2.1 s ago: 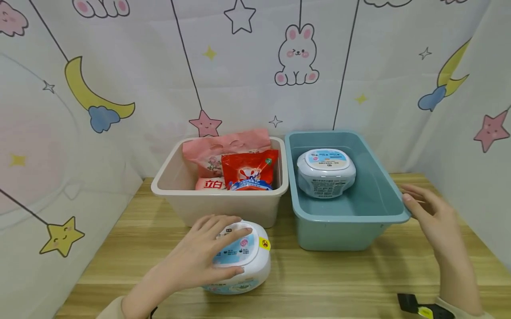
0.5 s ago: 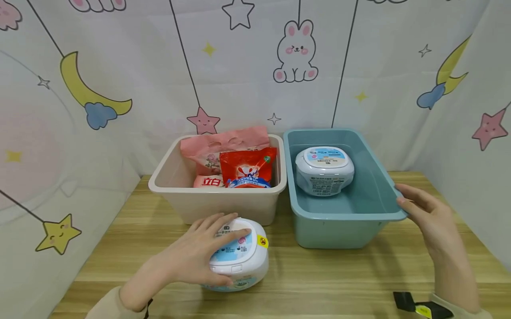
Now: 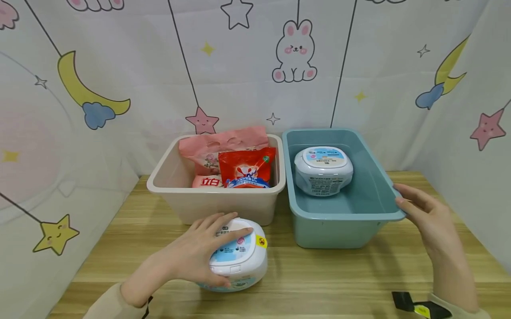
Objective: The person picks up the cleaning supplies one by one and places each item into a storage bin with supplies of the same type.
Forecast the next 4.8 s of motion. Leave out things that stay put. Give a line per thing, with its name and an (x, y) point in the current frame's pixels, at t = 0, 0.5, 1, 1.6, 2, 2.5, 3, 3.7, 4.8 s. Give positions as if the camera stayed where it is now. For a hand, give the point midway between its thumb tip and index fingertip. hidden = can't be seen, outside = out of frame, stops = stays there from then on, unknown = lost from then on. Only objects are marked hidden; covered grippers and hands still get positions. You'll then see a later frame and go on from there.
white and blue laundry pod tub: (233, 254) (233, 255) (233, 254) (233, 255) (234, 255) (236, 252) (236, 248) (239, 245) (245, 234)
left hand: (237, 254) (238, 253) (238, 253) (239, 252) (240, 252) (242, 251) (242, 246) (245, 242) (251, 233)

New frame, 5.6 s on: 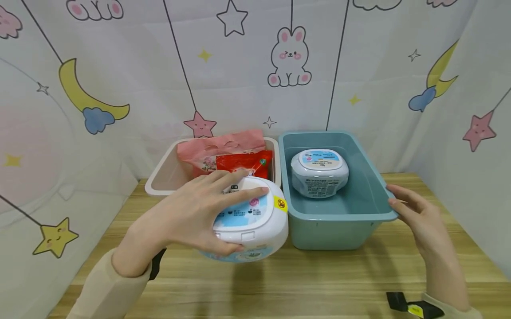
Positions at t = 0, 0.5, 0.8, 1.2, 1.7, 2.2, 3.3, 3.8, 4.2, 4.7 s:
white and blue laundry pod tub: (244, 219) (253, 213) (256, 207) (267, 199) (280, 190) (299, 184) (327, 172) (335, 171) (335, 174) (333, 178)
left hand: (250, 217) (258, 212) (262, 205) (275, 197) (288, 188) (307, 180) (339, 167) (345, 168) (346, 170) (346, 173)

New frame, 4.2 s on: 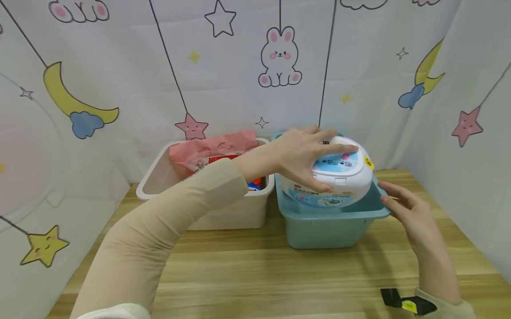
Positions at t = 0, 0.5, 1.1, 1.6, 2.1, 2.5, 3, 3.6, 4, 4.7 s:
white and blue laundry pod tub: (327, 173) (325, 177) (326, 184) (325, 189) (324, 194) (324, 196) (323, 198) stops
left hand: (338, 169) (338, 171) (339, 177) (337, 182) (337, 190) (336, 194) (337, 196) (332, 198) (330, 198) (328, 196)

